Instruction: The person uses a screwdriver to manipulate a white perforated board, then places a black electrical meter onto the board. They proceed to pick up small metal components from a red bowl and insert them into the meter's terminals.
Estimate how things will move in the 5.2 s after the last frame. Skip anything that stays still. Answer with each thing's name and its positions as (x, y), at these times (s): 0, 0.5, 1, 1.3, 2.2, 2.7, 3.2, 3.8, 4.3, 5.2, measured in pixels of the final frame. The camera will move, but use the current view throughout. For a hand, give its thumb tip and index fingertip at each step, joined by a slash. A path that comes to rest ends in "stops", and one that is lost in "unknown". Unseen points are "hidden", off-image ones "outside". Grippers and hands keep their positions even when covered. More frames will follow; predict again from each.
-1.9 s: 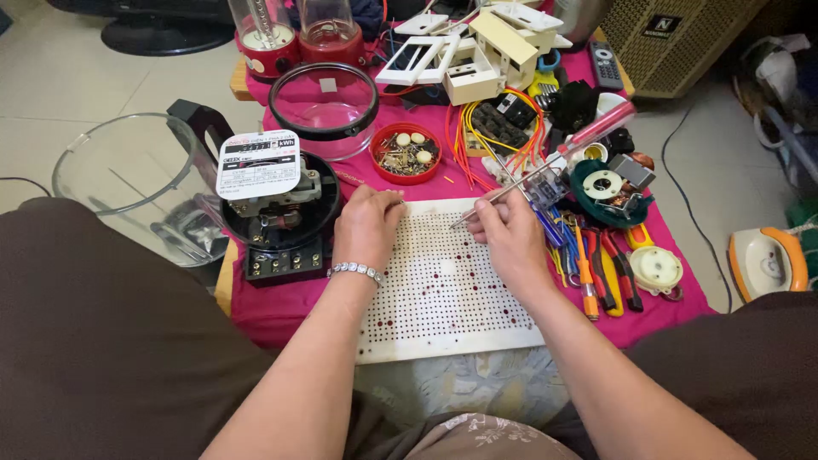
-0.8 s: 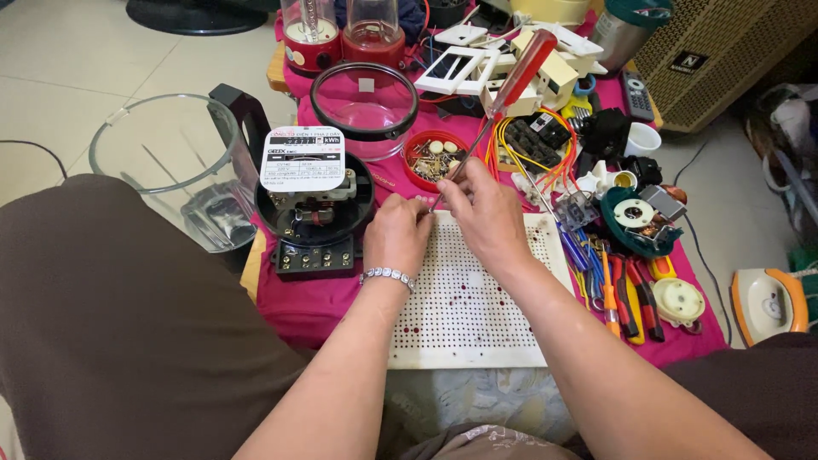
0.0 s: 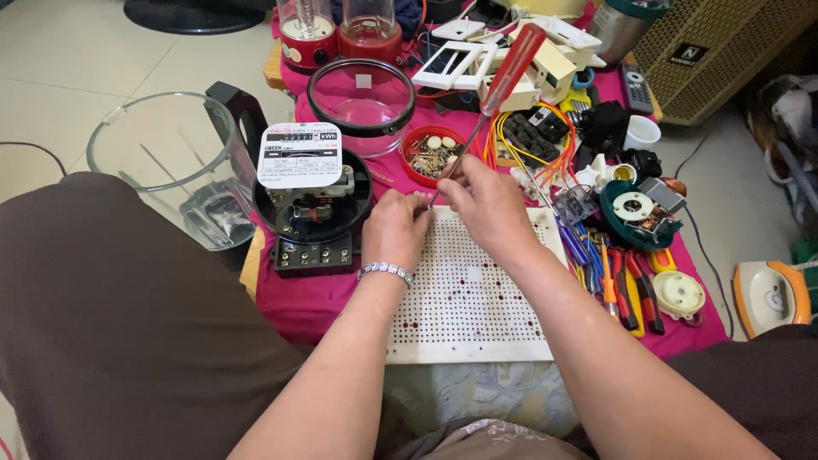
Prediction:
long screwdriver with red handle: (486, 118) (482, 118) (476, 115) (483, 117) (504, 154) (514, 150) (526, 154) (542, 175) (542, 187) (544, 182)
right hand: (443, 187)/(444, 181) (445, 189)/(443, 180) (439, 187)/(445, 182) (444, 189)/(441, 179) (447, 199)/(440, 181) (455, 192)/(451, 180) (456, 193)/(461, 186) (581, 155)/(573, 153) (566, 201)/(579, 157) (577, 188)/(575, 161)

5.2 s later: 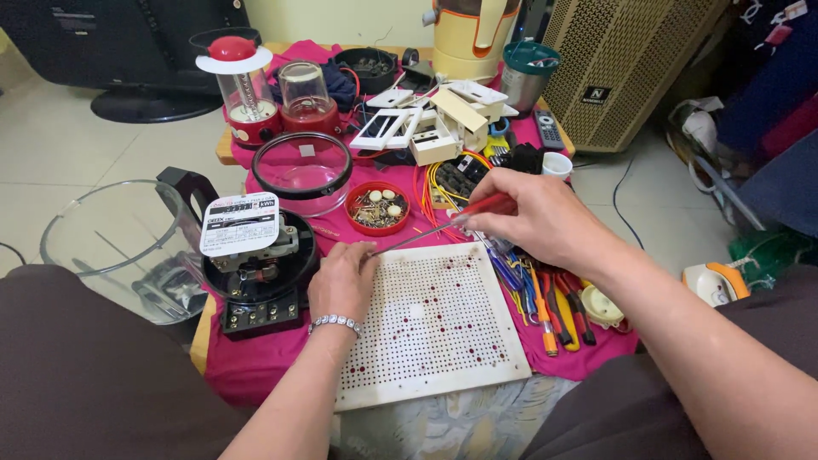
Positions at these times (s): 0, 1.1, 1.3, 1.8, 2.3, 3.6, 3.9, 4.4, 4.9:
long screwdriver with red handle: (447, 225) (444, 231) (445, 223) (447, 234) (445, 231) (447, 246) (450, 256) (447, 263) (489, 250)
left hand: (376, 262)/(376, 253) (375, 261)/(379, 253) (376, 260)/(379, 253) (375, 262)/(375, 253) (376, 262)/(374, 257) (375, 264)/(377, 255) (373, 272)/(367, 247) (378, 275)/(359, 255) (387, 294)/(347, 259)
right hand: (473, 227)/(471, 204) (466, 216)/(487, 219) (474, 226)/(472, 196) (475, 223)/(494, 229) (468, 234)/(461, 219) (461, 243)/(470, 249) (466, 249)/(460, 253) (471, 249)/(467, 263) (498, 293)/(501, 287)

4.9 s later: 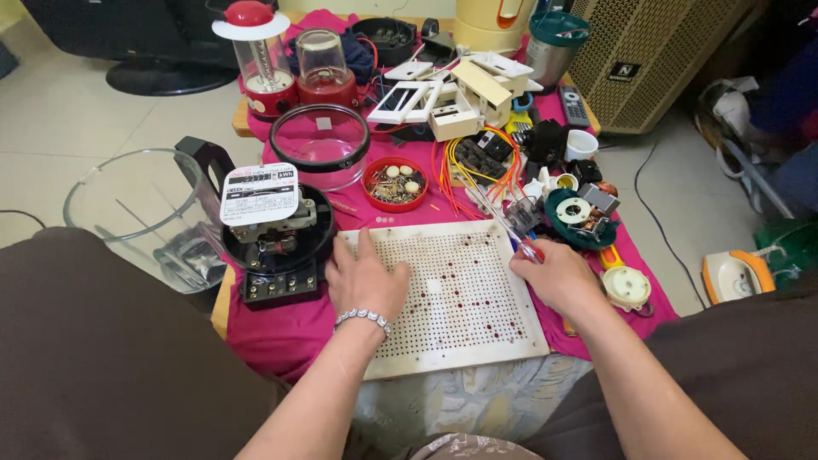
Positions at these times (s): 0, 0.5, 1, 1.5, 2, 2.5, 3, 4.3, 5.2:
long screwdriver with red handle: (506, 225) (501, 207) (516, 168) (479, 240) (511, 239) (468, 289) (467, 271) (477, 257) (475, 265)
white perforated board: (440, 298) (442, 273) (431, 229) (437, 232) (404, 198) (387, 207) (419, 224) (428, 227) (432, 225)
left hand: (404, 266)/(364, 230) (375, 213)/(323, 198) (355, 178)/(325, 161) (374, 149)/(338, 143) (311, 147)/(301, 152) (299, 156)/(286, 160) (340, 165)/(327, 158) (350, 153)/(340, 162) (348, 161)/(338, 169)
right hand: (514, 268)/(518, 262) (504, 255)/(509, 248) (512, 230)/(512, 217) (494, 297)/(498, 273) (493, 315)/(492, 299) (479, 362)/(490, 362) (498, 341)/(500, 336) (504, 309)/(500, 278) (540, 288)/(489, 290)

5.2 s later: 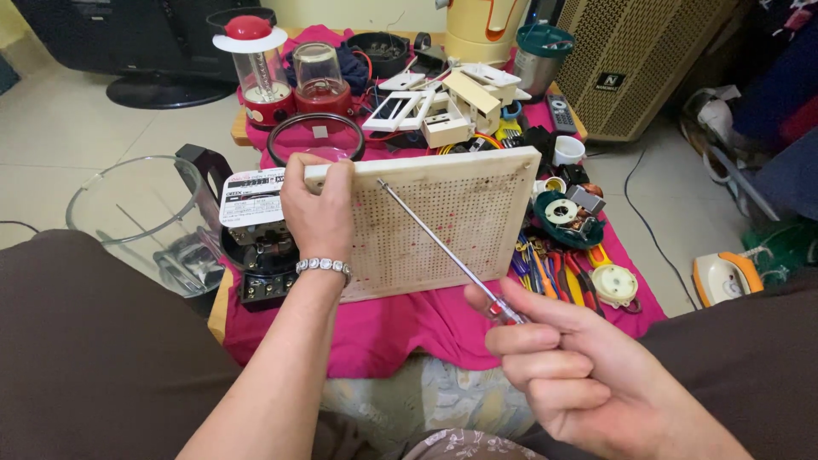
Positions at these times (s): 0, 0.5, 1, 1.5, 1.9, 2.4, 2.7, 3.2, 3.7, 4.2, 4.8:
right hand: (521, 284)/(473, 286) (504, 301)/(480, 286) (507, 322)/(489, 285) (492, 322)/(481, 298) (526, 285)/(470, 283) (500, 306)/(477, 287) (494, 330)/(486, 297) (510, 301)/(477, 279) (507, 320)/(491, 285) (496, 326)/(483, 294) (523, 294)/(467, 291)

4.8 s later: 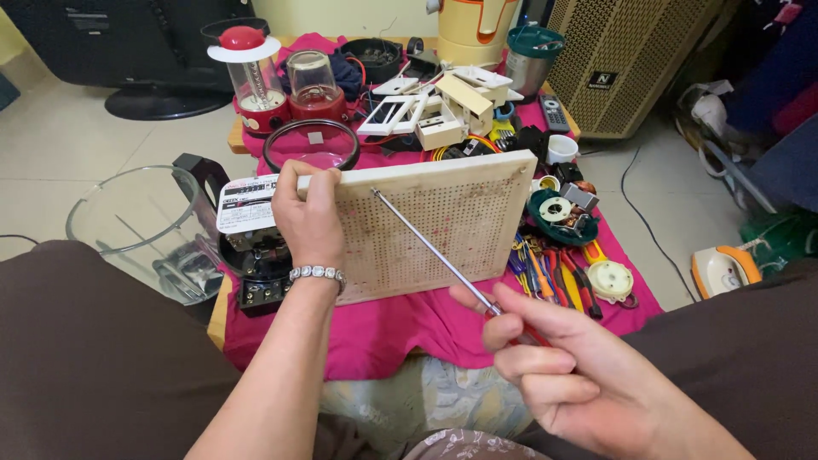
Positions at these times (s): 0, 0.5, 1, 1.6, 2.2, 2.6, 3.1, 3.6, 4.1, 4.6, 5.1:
long screwdriver with red handle: (460, 275) (458, 268) (461, 267) (455, 275) (454, 274) (455, 276) (460, 291) (562, 237) (523, 229) (487, 222) (452, 215)
white perforated board: (417, 230) (416, 232) (417, 232) (417, 233) (418, 232) (417, 232) (417, 232) (417, 227) (415, 232) (432, 275) (438, 314)
left hand: (328, 174)/(326, 186) (329, 177)/(327, 188) (328, 177)/(327, 187) (328, 177)/(326, 187) (328, 178)/(326, 189) (327, 179)/(326, 188) (327, 178)/(326, 186) (376, 177)/(332, 171) (318, 163)/(314, 191) (354, 192)/(341, 213) (381, 249)/(335, 247)
right hand: (513, 292)/(458, 290) (499, 312)/(476, 289) (501, 320)/(487, 287) (496, 322)/(478, 301) (493, 310)/(476, 291) (513, 293)/(469, 295) (504, 291)/(458, 301) (557, 235)/(548, 237) (527, 253)/(528, 246) (521, 215)/(516, 226) (492, 267)/(500, 259)

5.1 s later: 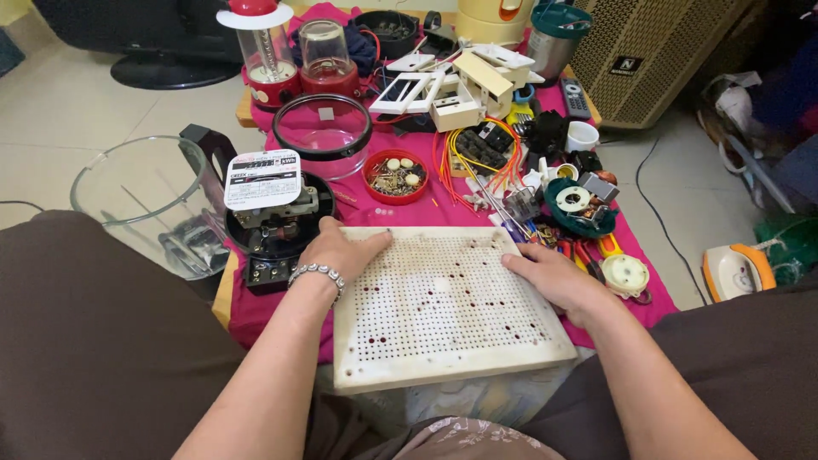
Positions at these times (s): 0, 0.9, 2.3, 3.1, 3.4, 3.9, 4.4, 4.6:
left hand: (391, 236)/(342, 231) (388, 240)/(383, 224) (391, 232)/(383, 231) (381, 231)/(375, 230) (382, 232)/(377, 230) (389, 238)/(382, 238) stops
right hand: (504, 259)/(511, 251) (511, 253)/(524, 237) (506, 256)/(515, 232) (496, 244)/(511, 220) (496, 242)/(505, 221) (508, 244)/(509, 244) (513, 241)/(513, 239) (511, 241)/(513, 238)

